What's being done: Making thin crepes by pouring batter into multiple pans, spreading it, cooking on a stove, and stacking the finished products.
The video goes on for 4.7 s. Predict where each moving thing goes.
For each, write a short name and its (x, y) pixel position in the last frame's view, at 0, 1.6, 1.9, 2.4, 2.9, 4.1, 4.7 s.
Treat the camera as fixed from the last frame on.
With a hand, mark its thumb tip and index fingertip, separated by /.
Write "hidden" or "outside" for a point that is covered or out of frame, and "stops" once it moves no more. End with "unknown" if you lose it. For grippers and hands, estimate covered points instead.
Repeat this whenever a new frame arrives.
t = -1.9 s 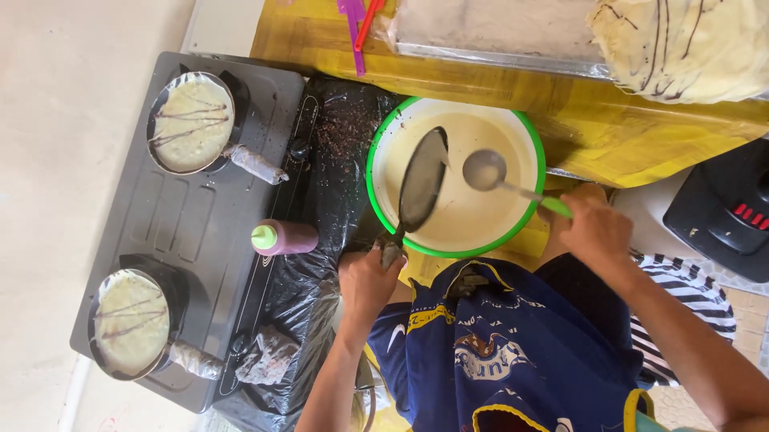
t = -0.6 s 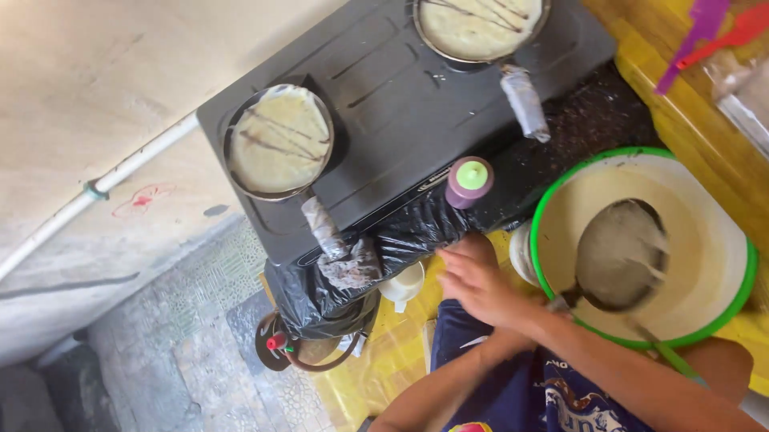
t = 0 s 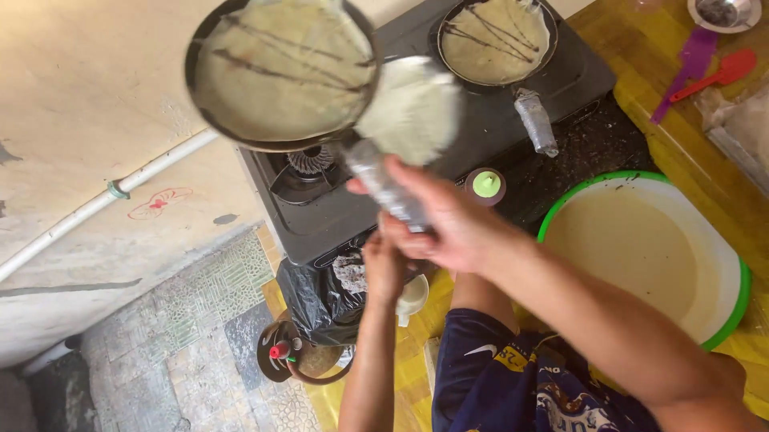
black frying pan with wrapped handle: (406, 112) hidden (315, 147) stops
black frying pan with wrapped handle: (284, 70) outside outside (427, 184) (403, 211) (493, 191) (420, 190)
chocolate sauce squeeze bottle with green cap: (484, 188) (484, 188) (484, 188) (502, 190) (521, 192) (684, 249) (586, 225)
thin crepe with chocolate stripes: (285, 67) outside outside hidden hidden hidden hidden
left hand: (389, 228)/(402, 235) (485, 295)/(496, 313) (654, 312)/(647, 296) (469, 326)/(464, 307) (431, 333)/(425, 341) (480, 315)/(472, 314) (477, 319)/(469, 320)
right hand: (388, 152)/(356, 195) outside outside (508, 284)/(511, 306) (499, 204)/(538, 172) (646, 272)/(689, 229) (528, 274)/(543, 241)

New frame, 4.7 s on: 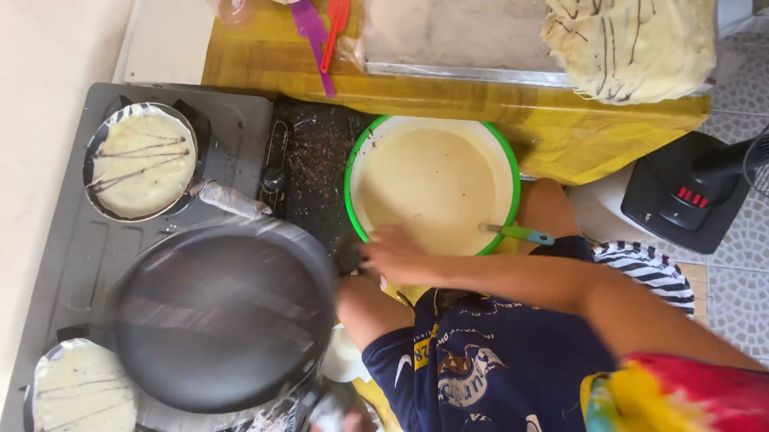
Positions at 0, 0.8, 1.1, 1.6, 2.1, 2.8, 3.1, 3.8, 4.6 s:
black frying pan with wrapped handle: (223, 318) (395, 201) (408, 196) (381, 197) (377, 168) (456, 202) (453, 191) (402, 194) (417, 203)
ladle with green handle: (505, 229) (530, 174) (507, 190) (471, 159) (474, 193) (493, 171) (523, 153) (523, 168) (501, 229)
chocolate sauce squeeze bottle with green cap: (336, 233) (264, 281) stops
left hand: (364, 358)/(365, 360) (389, 289)/(372, 311) (394, 265)/(387, 292) (377, 275)/(388, 289) (416, 266)/(422, 278) (439, 281)/(426, 301) (441, 292)/(434, 305) (396, 293)/(374, 306) (403, 291)/(387, 306)
right hand: (376, 269)/(357, 240) (581, 178)/(566, 168) (582, 197)/(561, 176) (550, 163)/(527, 163) (557, 200)/(535, 196) (563, 203)/(547, 176) (609, 190)/(583, 169) (577, 199)/(564, 171) (533, 233)/(511, 229)

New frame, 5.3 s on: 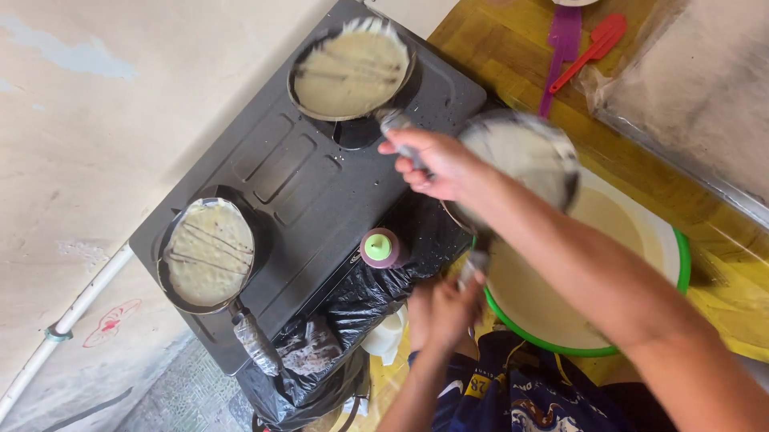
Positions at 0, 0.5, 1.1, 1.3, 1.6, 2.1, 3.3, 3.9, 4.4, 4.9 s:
black frying pan with wrapped handle: (514, 172) (357, 86) (348, 92) stops
black frying pan with wrapped handle: (351, 72) (628, 139) outside outside outside (453, 196) (568, 307) (474, 250) (239, 292) (517, 289)
ladle with green handle: (623, 350) (628, 353) (628, 353) (628, 353) (628, 353) (628, 353) (628, 353) (628, 353) (628, 353) (631, 326)
chocolate sauce squeeze bottle with green cap: (381, 248) (381, 248) (381, 248) (381, 248) (381, 248) hidden (626, 317) (603, 270) (395, 242) (395, 242)
thin crepe with chocolate stripes: (351, 72) (637, 138) outside outside outside outside hidden hidden hidden hidden
left hand: (481, 272)/(481, 288) (389, 153)/(400, 167) (457, 264)/(508, 277) (463, 284)/(501, 302) (500, 300)/(528, 316) (557, 358)/(539, 321) (525, 396)/(501, 402) (459, 373)/(449, 384) (361, 412)/(355, 408) (472, 364)/(454, 375)
right hand: (392, 137)/(385, 153) (708, 277)/(656, 259) outside outside outside (541, 342)/(522, 333) (622, 364)/(629, 300) (571, 299)/(610, 237) (410, 277)/(431, 226) (652, 339)/(654, 355)

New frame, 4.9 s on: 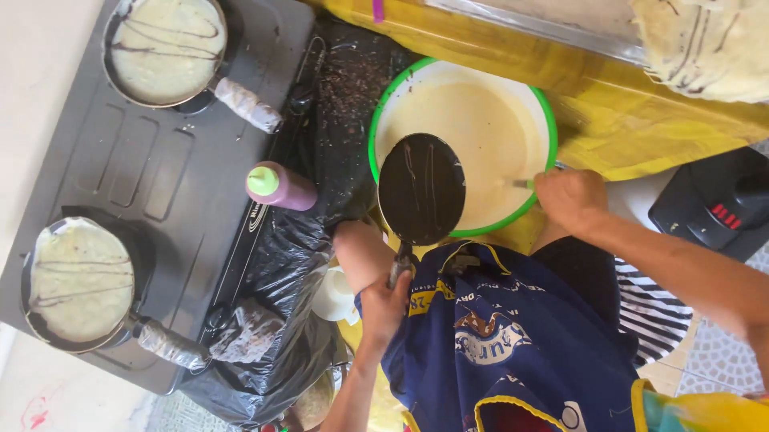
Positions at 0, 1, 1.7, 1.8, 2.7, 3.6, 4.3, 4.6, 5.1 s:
black frying pan with wrapped handle: (79, 283) (79, 283) (79, 283) (79, 283) (79, 283) (79, 283) (79, 283) (49, 287) (204, 133)
black frying pan with wrapped handle: (422, 188) (416, 139) (460, 109) (480, 128) (515, 151) (467, 164) (433, 181) (357, 122) (80, 288)
ladle with green handle: (529, 184) (530, 125) (533, 155) (533, 147) (572, 135) (526, 206) (536, 212) stops
thin crepe with chocolate stripes: (82, 281) (82, 281) (82, 281) (82, 281) (82, 281) (82, 281) (82, 281) (41, 288) (179, 146)
left hand: (407, 273)/(398, 291) (394, 208)/(397, 242) (449, 214)/(452, 235) (448, 208)/(448, 236) (465, 242)/(448, 263) (416, 236)/(405, 253) (375, 234)/(375, 245) (297, 250)/(306, 261) (167, 321)/(196, 323)
right hand: (551, 190)/(558, 202) (597, 159)/(583, 137) (619, 189)/(600, 167) (605, 186)/(595, 159) (633, 190)/(633, 155) (555, 225)/(535, 206) (239, 314)/(245, 286) (96, 365)/(128, 360) (362, 224)/(325, 227)

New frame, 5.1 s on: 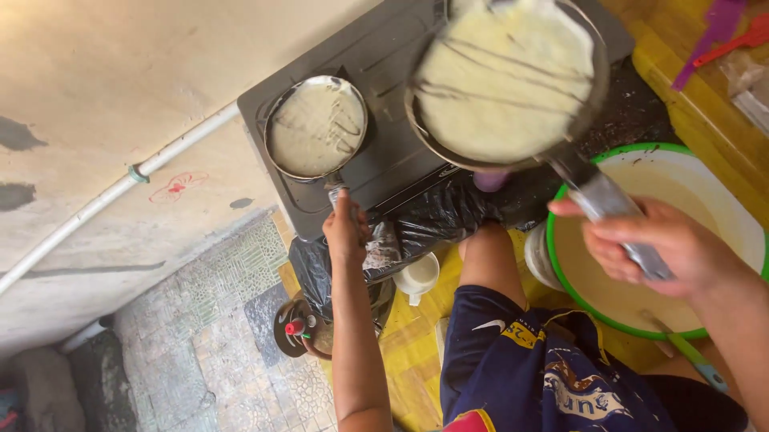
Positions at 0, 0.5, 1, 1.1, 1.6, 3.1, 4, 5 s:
black frying pan with wrapped handle: (507, 82) outside outside outside (685, 117) (648, 272) (384, 160) (622, 225)
black frying pan with wrapped handle: (316, 127) (300, 125) stops
ladle with green handle: (675, 340) (675, 340) (675, 340) (675, 340) (675, 340) (675, 340) (675, 340) outside
chocolate sauce squeeze bottle with green cap: (490, 180) (490, 180) (490, 180) (490, 180) (490, 180) (759, 330) (502, 170) (496, 168)
thin crepe with chocolate stripes: (507, 80) outside outside outside outside hidden hidden hidden
left hand: (343, 191)/(357, 207) (402, 264)/(424, 274) (464, 269)/(476, 289) (477, 269)/(487, 288) (708, 321)/(678, 266) (581, 343)/(552, 344) (442, 316)/(435, 312) (557, 271)/(524, 271)
right hand: (599, 230)/(554, 210) outside outside outside (717, 287)/(671, 279) (725, 360)/(748, 331) (489, 206)/(516, 162) outside

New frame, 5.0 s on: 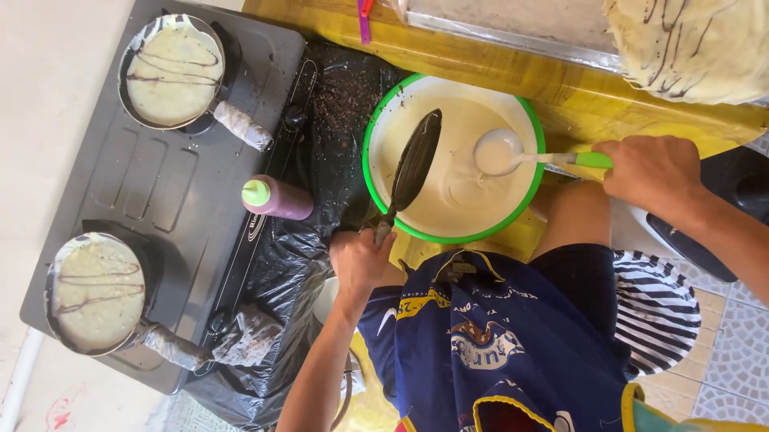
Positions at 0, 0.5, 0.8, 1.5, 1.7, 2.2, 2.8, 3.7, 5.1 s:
black frying pan with wrapped handle: (416, 161) (414, 148) (405, 152) (474, 145) (481, 170) (491, 153) (477, 140) (446, 156) (170, 61)
black frying pan with wrapped handle: (172, 72) (172, 72) (172, 72) (172, 72) (172, 72) (172, 72) (172, 72) (172, 72) (441, 37)
ladle with green handle: (550, 158) (501, 146) (488, 120) (514, 143) (521, 161) (560, 126) (544, 133) (511, 213) (521, 216)
thin crepe with chocolate stripes: (174, 72) (174, 72) (174, 72) (174, 72) (174, 72) (174, 72) (174, 72) (174, 72) (442, 38)
left hand: (393, 234)/(372, 254) (390, 210)/(392, 233) (386, 233)/(398, 248) (434, 206)/(435, 231) (446, 219)/(433, 242) (456, 259)/(450, 272) (432, 236)/(430, 249) (395, 242)/(382, 253) (238, 114)/(257, 121)
right hand: (620, 172)/(593, 149) (575, 161)/(546, 147) (561, 144)/(540, 125) (595, 184)/(569, 153) (591, 200)/(574, 162) (631, 183)/(613, 146) (588, 179)/(595, 148) (531, 219)/(528, 232) (530, 124)/(501, 132)

